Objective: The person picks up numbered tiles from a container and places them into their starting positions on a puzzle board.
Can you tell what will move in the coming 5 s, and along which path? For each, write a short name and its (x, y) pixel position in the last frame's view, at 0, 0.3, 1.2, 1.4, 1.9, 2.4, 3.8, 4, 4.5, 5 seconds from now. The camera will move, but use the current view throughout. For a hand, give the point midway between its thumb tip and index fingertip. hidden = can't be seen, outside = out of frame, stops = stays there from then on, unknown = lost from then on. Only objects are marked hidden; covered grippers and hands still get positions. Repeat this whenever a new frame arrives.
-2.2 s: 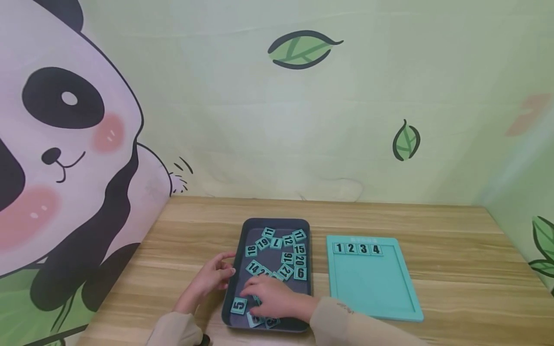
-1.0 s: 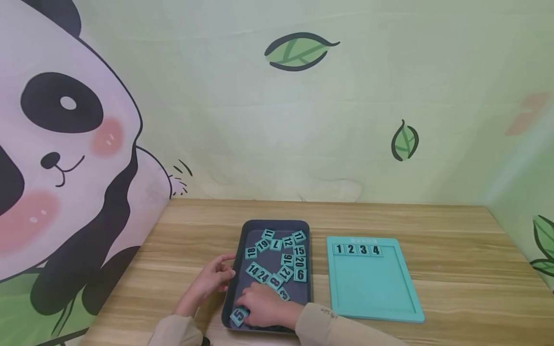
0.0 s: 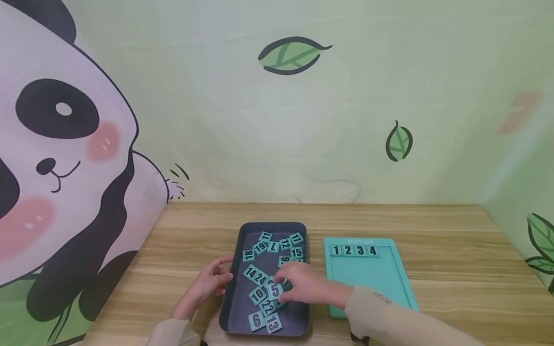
teal number 5 tile: (275, 290) (300, 276) (357, 248) (366, 245) (380, 245) (386, 249) stops
right hand: (273, 282) (295, 269) (348, 242) (357, 239) (369, 239) (374, 242) (323, 246) (314, 252) (293, 268) (290, 270)

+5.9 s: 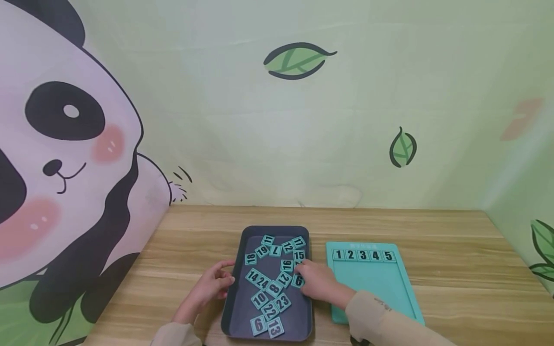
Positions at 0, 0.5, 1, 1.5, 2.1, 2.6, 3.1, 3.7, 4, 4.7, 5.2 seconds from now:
teal number 6 tile: (299, 281) (301, 271) (333, 260) (345, 267) (340, 267) stops
teal number 7 tile: (275, 251) (275, 251) (275, 251) (275, 251) (275, 251) (275, 251) (275, 251) (275, 251) (275, 252) (269, 261) (267, 262)
right hand: (292, 273) (297, 263) (325, 253) (337, 259) (332, 260) (327, 256) (297, 245) (273, 248) (271, 250) (266, 258) (265, 254)

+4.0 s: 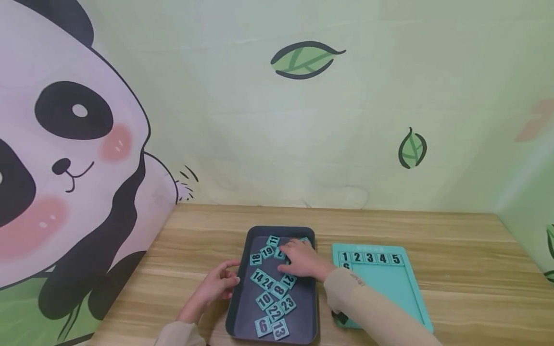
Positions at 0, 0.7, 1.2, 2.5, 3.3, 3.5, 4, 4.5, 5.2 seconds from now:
teal number 7 tile: (280, 253) (274, 262) (272, 262) (277, 266) (333, 267) (347, 265) (362, 269) stops
right hand: (276, 251) (271, 258) (270, 255) (277, 260) (326, 262) (339, 259) (354, 262) (350, 262) (328, 258)

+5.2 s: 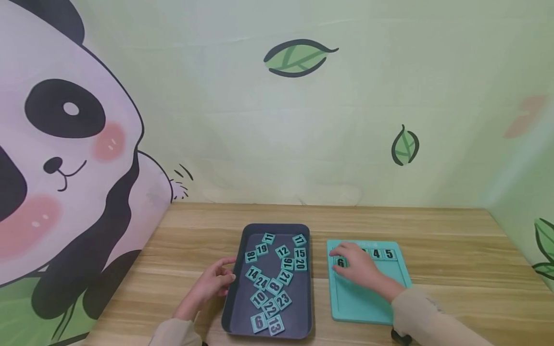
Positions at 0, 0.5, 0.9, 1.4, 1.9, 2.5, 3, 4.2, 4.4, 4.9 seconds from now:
teal number 8 tile: (274, 286) (274, 286) (274, 286) (273, 286) (272, 286) (273, 286) (292, 277) (362, 259) (366, 262) (366, 265)
right hand: (323, 255) (288, 270) (274, 278) (269, 276) (268, 276) (272, 276) (289, 269) (353, 252) (357, 254) (358, 258)

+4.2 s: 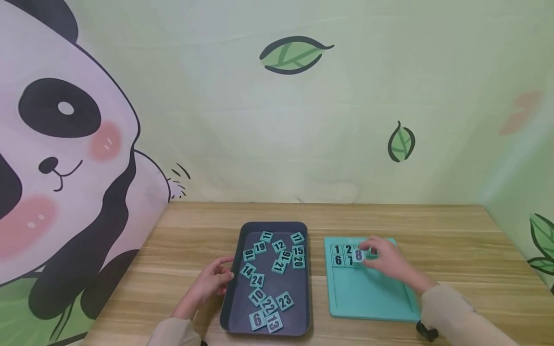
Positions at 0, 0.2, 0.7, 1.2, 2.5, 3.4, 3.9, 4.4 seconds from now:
right hand: (350, 249) (354, 251) (356, 255) (353, 254) (291, 269) (251, 313) (251, 313) (255, 306)

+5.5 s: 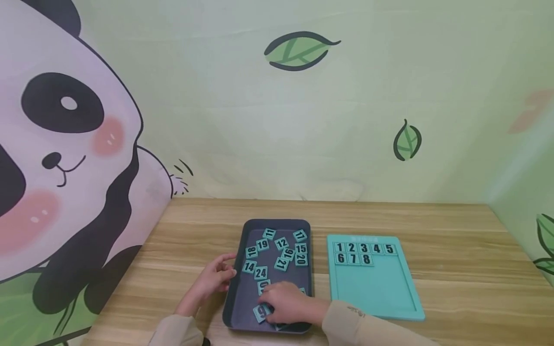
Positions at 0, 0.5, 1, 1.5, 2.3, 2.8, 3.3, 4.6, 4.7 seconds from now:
teal number 9 tile: (261, 311) (283, 289) (332, 265) (371, 255) (381, 260) (379, 260) hidden (379, 259) (379, 259)
right hand: (259, 300) (280, 280) (324, 258) (360, 248) (369, 254) (367, 252) (351, 246) (268, 278) (265, 280)

